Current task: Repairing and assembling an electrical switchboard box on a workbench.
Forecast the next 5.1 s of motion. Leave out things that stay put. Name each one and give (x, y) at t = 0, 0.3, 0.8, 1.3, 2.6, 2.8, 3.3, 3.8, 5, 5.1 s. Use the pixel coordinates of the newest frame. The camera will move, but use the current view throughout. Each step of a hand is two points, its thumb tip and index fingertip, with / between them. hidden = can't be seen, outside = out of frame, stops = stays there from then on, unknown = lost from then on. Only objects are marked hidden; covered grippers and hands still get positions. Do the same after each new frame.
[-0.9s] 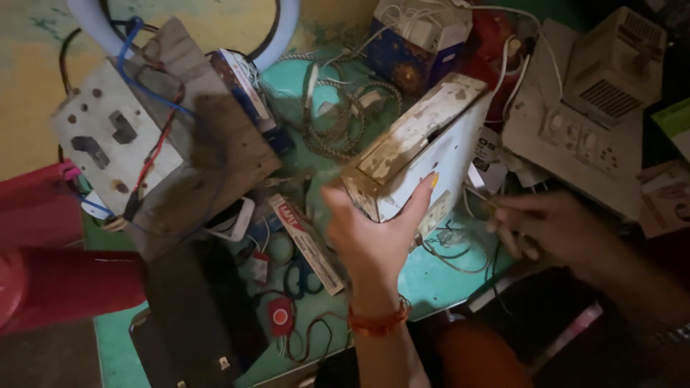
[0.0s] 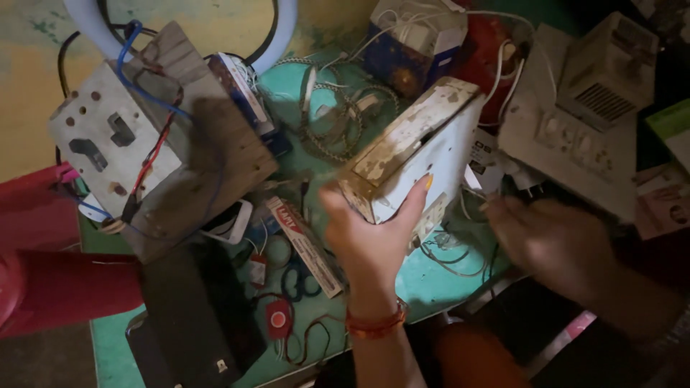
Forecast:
worn wooden switchboard box with white faceplate: (417, 158) (416, 155) (416, 153) (410, 162) (403, 158) (401, 159) (404, 153) (404, 157) (392, 156) (393, 155)
yellow-handled screwdriver: (498, 209) (515, 221) (485, 217) (498, 220) (495, 220) (492, 219) (491, 217) (493, 216) (485, 220) (485, 220)
left hand: (423, 182)/(356, 177) (423, 180)/(354, 174) (419, 183)/(352, 179) (413, 175)/(348, 159) (405, 174)/(346, 164) (403, 173)/(344, 163) (410, 169)/(346, 157) (409, 169)/(348, 158) (394, 169)/(335, 157) (391, 169)/(334, 157)
right hand: (498, 219)/(496, 212) (501, 200)/(488, 216) (481, 215)/(489, 212) (506, 235)/(499, 219) (500, 242)/(501, 221) (494, 239)/(495, 217) (495, 243)/(496, 223) (509, 231)/(506, 223) (493, 229)/(478, 219) (491, 232)/(480, 221)

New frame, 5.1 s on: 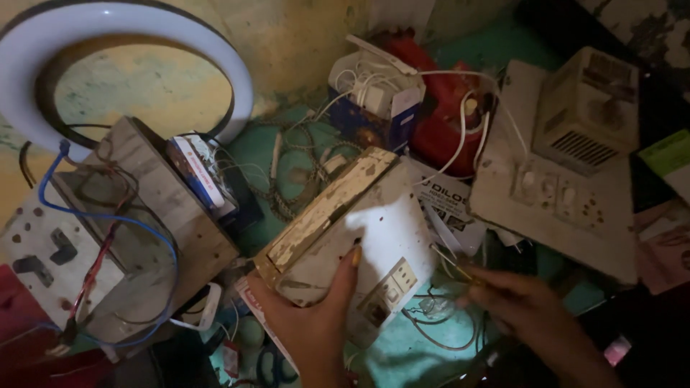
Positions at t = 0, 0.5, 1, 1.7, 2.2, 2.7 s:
left hand: (348, 259)/(291, 250) (348, 256)/(291, 249) (356, 261)/(295, 252) (372, 265)/(305, 250) stops
right hand: (475, 291)/(465, 275) (480, 285)/(460, 278) (475, 289)/(463, 274) (464, 292)/(465, 283) (489, 277)/(472, 292) (484, 282)/(464, 291)

